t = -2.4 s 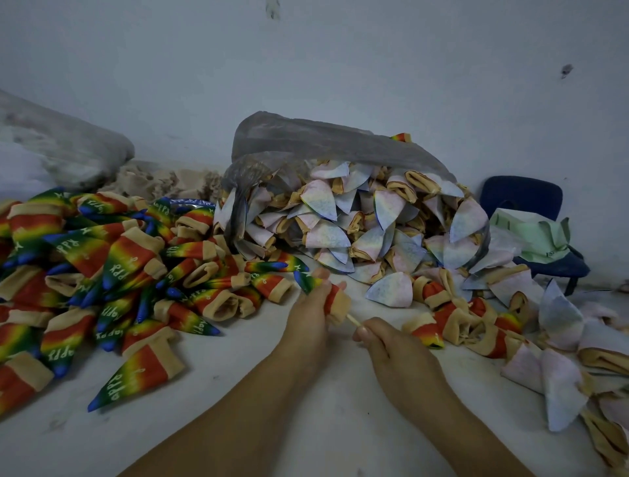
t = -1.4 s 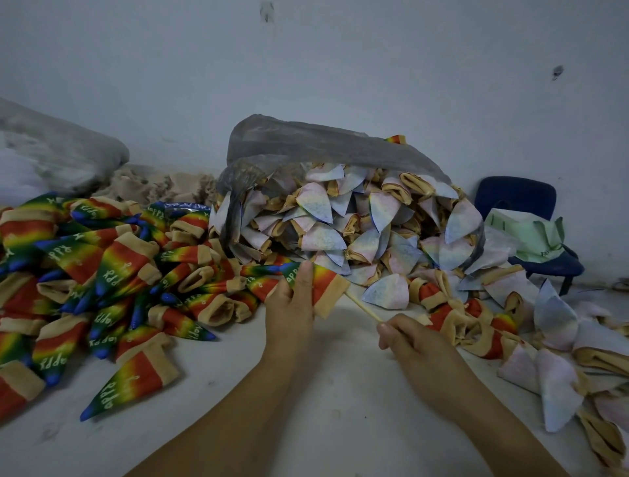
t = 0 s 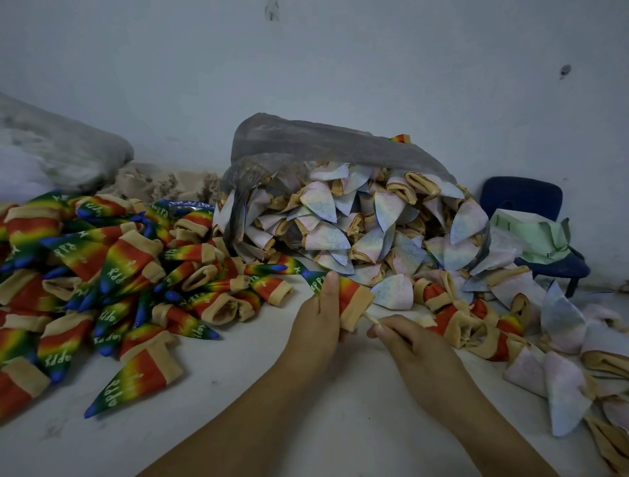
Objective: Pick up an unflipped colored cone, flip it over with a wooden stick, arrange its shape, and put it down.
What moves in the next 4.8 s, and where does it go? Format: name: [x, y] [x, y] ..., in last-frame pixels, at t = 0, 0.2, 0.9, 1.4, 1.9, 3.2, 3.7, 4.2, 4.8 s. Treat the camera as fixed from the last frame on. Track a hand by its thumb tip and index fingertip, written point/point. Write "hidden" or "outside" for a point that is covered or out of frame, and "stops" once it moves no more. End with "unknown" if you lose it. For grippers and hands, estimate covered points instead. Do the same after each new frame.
wooden stick: [371, 319] [385, 315] [377, 302] [396, 267] [391, 279] [435, 273] [448, 279] [442, 273] [436, 283]
rainbow fabric cone: [343, 297] [345, 297] [320, 281] [368, 316] [370, 311] [406, 330] [407, 330] [245, 264] [245, 264]
half-turned rainbow fabric cone: [425, 322] hidden hidden hidden hidden hidden hidden [422, 328] [405, 315]
left hand: [330, 269]/[357, 303] [336, 271]/[341, 271] [294, 267]/[309, 267] [347, 280]/[362, 286] [372, 299]/[377, 299] [395, 311]/[392, 344] [401, 326]/[398, 341] [352, 286]/[370, 309] [406, 321]/[394, 280]
right hand: [376, 324]/[366, 336] [386, 319]/[378, 321] [400, 322]/[391, 335] [397, 303]/[379, 318] [395, 307]/[389, 337] [410, 294]/[394, 302] [426, 285]/[403, 295] [431, 305]/[432, 318] [414, 302]/[407, 315]

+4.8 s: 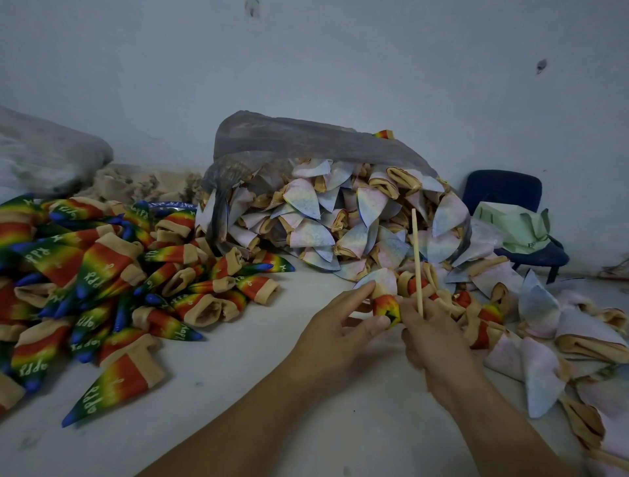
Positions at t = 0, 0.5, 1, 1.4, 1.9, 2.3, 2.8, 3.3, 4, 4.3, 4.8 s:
wooden stick: [418, 275] [408, 274] [433, 264] [434, 269] [420, 262] [404, 259] [415, 254] [425, 255] [394, 253] [377, 255] [434, 263]
half-turned rainbow fabric cone: [386, 308] [375, 312] [363, 320] stops
rainbow fabric cone with pale lining: [378, 281] [378, 281] [378, 281] [392, 297] [382, 291] [380, 293] [384, 288] [381, 295] [380, 310] [367, 297] [374, 300]
left hand: [388, 313]/[376, 274] [389, 325]/[387, 286] [378, 317]/[365, 288] [384, 307]/[381, 290] [362, 301]/[371, 267] [365, 293]/[376, 288] [361, 282]/[369, 279] [364, 277]/[387, 286] [372, 292]/[380, 288] [352, 286]/[367, 288] [349, 285]/[373, 293]
right hand: [397, 294]/[390, 308] [389, 294]/[378, 312] [423, 293]/[414, 303] [424, 298]/[415, 299] [401, 281]/[395, 301] [383, 288]/[381, 296] [391, 277]/[381, 290] [404, 277]/[384, 288] [390, 289]/[387, 310] [373, 291]/[378, 294] [402, 281]/[396, 298]

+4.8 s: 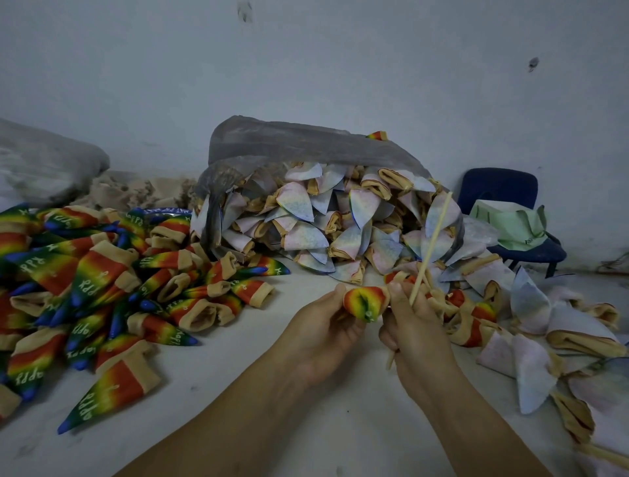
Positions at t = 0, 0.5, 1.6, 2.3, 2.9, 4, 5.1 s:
wooden stick: [425, 264] [416, 264] [329, 317] [338, 307] [328, 310] [347, 307] [360, 300]
rainbow fabric cone with pale lining: [365, 302] [364, 298] [301, 309] [291, 284] [298, 282] [311, 279] [319, 285]
left hand: [342, 287]/[365, 294] [391, 310]/[378, 258] [300, 266]/[305, 273] [297, 259]/[311, 290] [304, 259]/[310, 296] [323, 265]/[327, 324] [313, 273]/[336, 329]
right hand: [394, 282]/[387, 299] [387, 283]/[375, 305] [342, 321]/[357, 338] [356, 318]/[359, 333] [337, 320]/[335, 330] [356, 313]/[342, 308] [371, 305]/[360, 303]

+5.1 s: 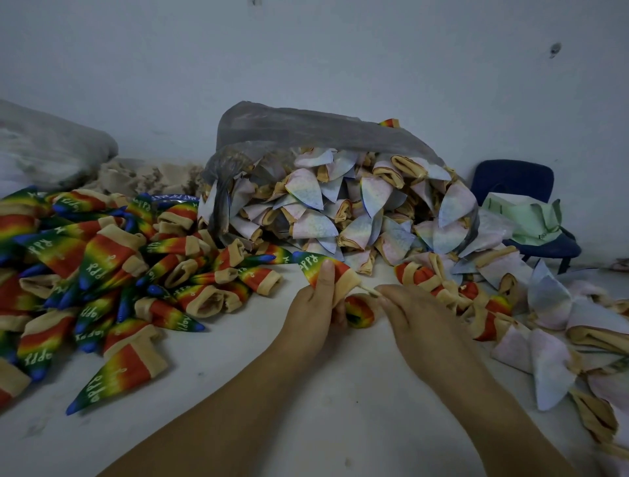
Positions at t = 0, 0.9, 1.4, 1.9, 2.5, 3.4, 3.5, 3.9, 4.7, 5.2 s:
wooden stick: [370, 290] [368, 296] [361, 301] [377, 291] [366, 281] [375, 298] [374, 298] [369, 291] [436, 253] [443, 257]
rainbow fabric cone with pale lining: [328, 273] [324, 276] [328, 285] [339, 275] [317, 264] [341, 277] [341, 275] [301, 257] [395, 302] [396, 297]
left hand: [323, 261]/[344, 319] [337, 264]/[347, 264] [321, 252]/[358, 271] [335, 266]/[348, 270] [319, 264]/[330, 267] [350, 275]/[361, 280] [349, 275]/[361, 285] [312, 263]/[315, 264] [389, 301]/[382, 320] [395, 291]/[395, 300]
right hand: [382, 294]/[370, 293] [380, 300]/[365, 295] [367, 302]/[352, 297] [382, 295]/[376, 290] [386, 294]/[386, 313] [386, 295]/[377, 302] [383, 297]/[376, 305] [383, 301]/[393, 319] [400, 272]/[385, 280] [401, 264]/[390, 268]

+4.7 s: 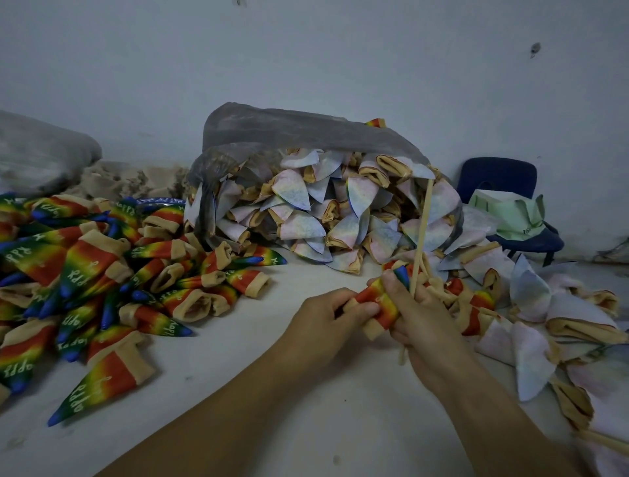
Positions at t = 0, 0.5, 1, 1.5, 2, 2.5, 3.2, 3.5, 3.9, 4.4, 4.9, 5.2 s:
wooden stick: [420, 251] [427, 254] [419, 248] [424, 252] [390, 250] [352, 272] [357, 262] [371, 254] [347, 262] [346, 298] [339, 290] [335, 295]
rainbow fabric cone with pale lining: [381, 300] [382, 295] [370, 293] [368, 298] [346, 299] [355, 293] [351, 295] [351, 301] [299, 289] [283, 280] [285, 268] [283, 269]
left hand: [376, 299]/[369, 318] [380, 289]/[382, 298] [363, 278]/[361, 311] [364, 301]/[372, 300] [345, 282]/[357, 287] [353, 275]/[341, 269] [347, 275]/[358, 286] [350, 266]/[345, 264] [285, 252]/[307, 255] [265, 257]/[292, 258] [280, 253]/[275, 251] [273, 252]/[263, 257]
right hand: [386, 270]/[372, 279] [386, 263]/[376, 266] [391, 266]/[393, 305] [390, 265]/[394, 314] [373, 275]/[360, 307] [364, 293]/[370, 304] [357, 285]/[359, 299] [362, 279]/[358, 295] [372, 285]/[367, 304] [368, 301]/[360, 296] [369, 296]/[362, 301] [365, 300]/[361, 308]

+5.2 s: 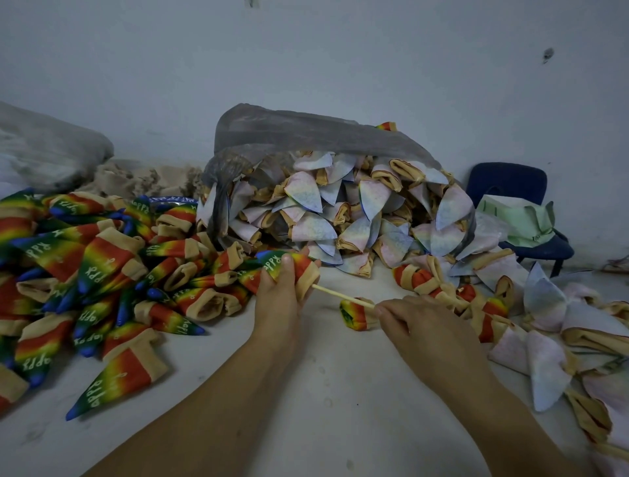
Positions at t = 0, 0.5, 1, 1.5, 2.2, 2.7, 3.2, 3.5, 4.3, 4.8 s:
wooden stick: [348, 298] [347, 293] [359, 291] [367, 295] [373, 292] [369, 291] [376, 296] [383, 298] stops
rainbow fabric cone with pale lining: [294, 270] [301, 270] [308, 270] [333, 277] [337, 270] [325, 269] [331, 275] [335, 282] [344, 285] [340, 277]
left hand: [285, 254]/[274, 258] [291, 259]/[308, 263] [298, 261]/[326, 263] [333, 266]/[350, 284] [331, 264]/[342, 310] [335, 266]/[355, 288] [343, 272]/[353, 315] [344, 277]/[348, 318] [357, 288]/[368, 290] [351, 271]/[365, 301]
right hand: [379, 304]/[373, 312] [380, 302]/[380, 314] [386, 301]/[398, 327] [374, 296]/[372, 307] [381, 300]/[377, 315] [379, 302]/[377, 318] [387, 304]/[382, 319] [395, 302]/[390, 314] [382, 305]/[377, 318] [389, 306]/[382, 316]

